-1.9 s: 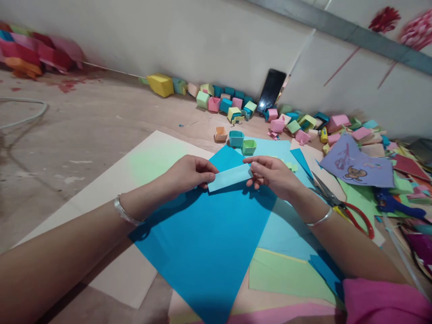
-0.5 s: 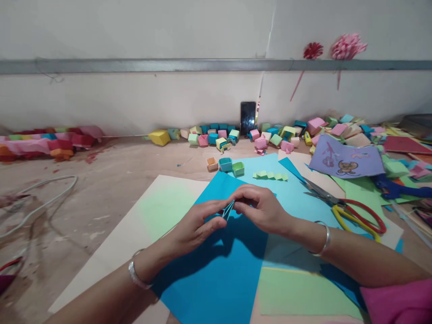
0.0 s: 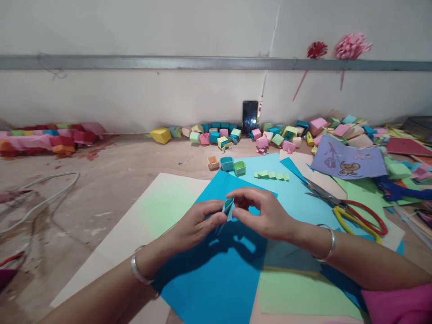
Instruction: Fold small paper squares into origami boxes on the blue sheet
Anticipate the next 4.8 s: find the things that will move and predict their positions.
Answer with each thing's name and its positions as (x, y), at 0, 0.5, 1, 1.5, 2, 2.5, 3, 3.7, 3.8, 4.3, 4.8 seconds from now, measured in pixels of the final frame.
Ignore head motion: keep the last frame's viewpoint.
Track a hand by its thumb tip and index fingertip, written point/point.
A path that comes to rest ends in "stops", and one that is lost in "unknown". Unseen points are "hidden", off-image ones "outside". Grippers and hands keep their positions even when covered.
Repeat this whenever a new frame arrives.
light blue origami paper: (227, 212) (225, 216) (227, 210) (226, 219) (223, 225) (224, 222) (225, 234) (229, 226) (228, 223) (226, 220) (224, 215)
left hand: (227, 215)/(224, 225) (223, 205)/(215, 224) (226, 210)/(233, 220) (227, 212)/(228, 211) (223, 205)/(223, 213) (225, 208)/(226, 208) (230, 211)/(229, 207) (231, 217)/(227, 220) (229, 216)/(225, 218) (230, 214)/(229, 216) (221, 204)/(224, 202)
right hand: (234, 212)/(226, 200) (238, 206)/(230, 194) (233, 205)/(233, 207) (234, 207)/(235, 213) (234, 206)/(237, 212) (235, 208)/(238, 216) (237, 208)/(239, 214) (239, 198)/(241, 203) (238, 197)/(240, 202) (236, 198)/(238, 202) (241, 195)/(230, 195)

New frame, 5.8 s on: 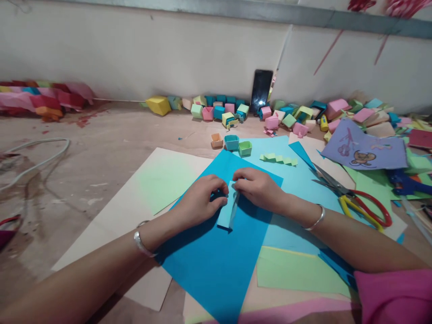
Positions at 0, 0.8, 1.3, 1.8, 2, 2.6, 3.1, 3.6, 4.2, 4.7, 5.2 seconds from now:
light blue origami paper: (229, 205) (230, 201) (230, 197) (228, 193) (228, 193) (231, 193) (225, 192) (227, 193) (229, 193) (232, 191) (229, 195)
left hand: (226, 199)/(227, 196) (222, 191)/(222, 193) (218, 190)/(222, 188) (219, 192)/(221, 189) (216, 191)/(220, 189) (218, 193)/(229, 191) (222, 197)/(232, 192) (212, 195)/(230, 181) (217, 197)/(221, 199) (220, 200)/(227, 191) (217, 196)/(221, 191)
right hand: (239, 186)/(234, 193) (253, 190)/(246, 198) (251, 189)/(246, 197) (248, 192)/(242, 189) (247, 191)/(247, 191) (259, 189)/(260, 195) (239, 208)/(240, 212) (247, 189)/(246, 193) (250, 189)/(249, 193) (256, 184)/(249, 169) (256, 196)/(233, 186)

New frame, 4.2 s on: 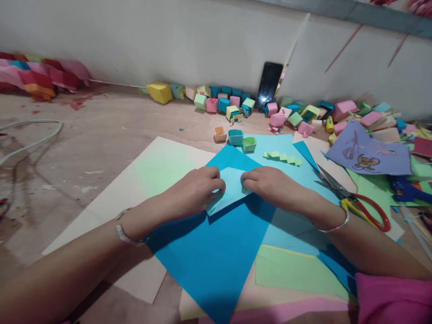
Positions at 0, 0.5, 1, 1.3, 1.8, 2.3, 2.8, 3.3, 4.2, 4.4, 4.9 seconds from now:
left hand: (218, 192)/(222, 195) (222, 195)/(229, 186) (219, 192)/(222, 186) (223, 199)/(228, 192) (218, 219)/(221, 205) (226, 217)/(223, 200) (225, 204)/(224, 210) (229, 189)/(230, 194) (227, 184)/(220, 191) stops
right hand: (252, 186)/(250, 190) (259, 181)/(252, 166) (258, 194)/(235, 182) (249, 194)/(236, 196) (244, 203)/(242, 202) (243, 205)/(244, 209) (246, 206)/(249, 205) (247, 194)/(250, 200) (249, 187)/(257, 195) (251, 187)/(251, 192) (251, 186)/(253, 192)

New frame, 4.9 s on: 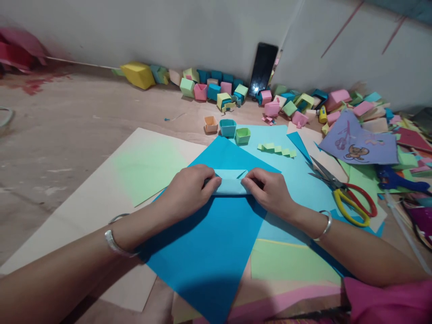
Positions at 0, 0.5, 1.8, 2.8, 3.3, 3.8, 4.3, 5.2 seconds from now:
light blue origami paper: (231, 183) (231, 182) (229, 186) (233, 190) (223, 183) (202, 174) (211, 189) (225, 181)
left hand: (220, 178)/(210, 190) (219, 180)/(210, 187) (218, 186)/(212, 180) (228, 195)/(226, 195) (240, 193)/(244, 177) (208, 183)/(210, 185) (212, 193)/(222, 194) (226, 192)/(232, 196)
right hand: (245, 181)/(247, 186) (243, 181)/(246, 185) (239, 183)/(240, 172) (239, 198)/(240, 194) (247, 200)/(241, 193) (243, 169)/(216, 178) (225, 186)/(220, 190) (233, 187)/(241, 185)

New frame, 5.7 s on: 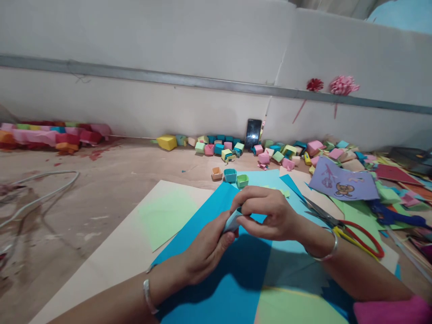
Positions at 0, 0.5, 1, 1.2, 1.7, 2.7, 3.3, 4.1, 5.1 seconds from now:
light blue origami paper: (232, 221) (231, 220) (232, 223) (230, 222) (229, 222) (228, 222) (228, 224) (226, 226) (224, 207)
left hand: (235, 232)/(239, 235) (233, 230)/(238, 239) (233, 230)/(233, 240) (233, 227)/(228, 231) (230, 227)/(227, 231) (224, 223)/(227, 224) (229, 225)/(229, 234) (224, 218)/(223, 227) (225, 209)/(215, 192)
right hand: (243, 218)/(248, 228) (238, 226)/(241, 221) (238, 217)/(249, 230) (236, 220)/(247, 230) (232, 223)/(240, 226) (237, 219)/(237, 221) (234, 220)/(235, 227) (231, 222)/(236, 223) (242, 197)/(243, 203)

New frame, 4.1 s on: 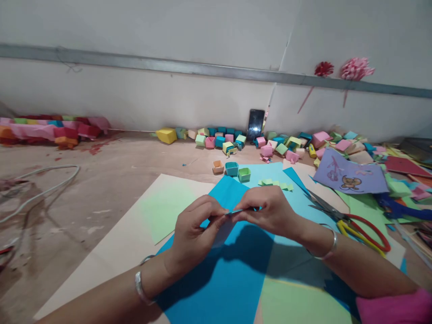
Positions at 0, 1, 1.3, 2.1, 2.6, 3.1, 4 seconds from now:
light blue origami paper: (227, 221) (225, 201) (216, 184) (222, 193) (230, 202) (238, 201) (236, 207)
left hand: (225, 213)/(224, 222) (226, 203)/(216, 187) (222, 193)/(221, 194) (215, 206)/(225, 198) (214, 210)/(227, 194) (221, 211)/(229, 209) (232, 218)/(240, 211)
right hand: (232, 218)/(237, 218) (244, 191)/(245, 197) (236, 191)/(238, 196) (248, 193)/(241, 194) (245, 198)/(240, 203) (253, 192)/(251, 201) (239, 205)/(245, 209)

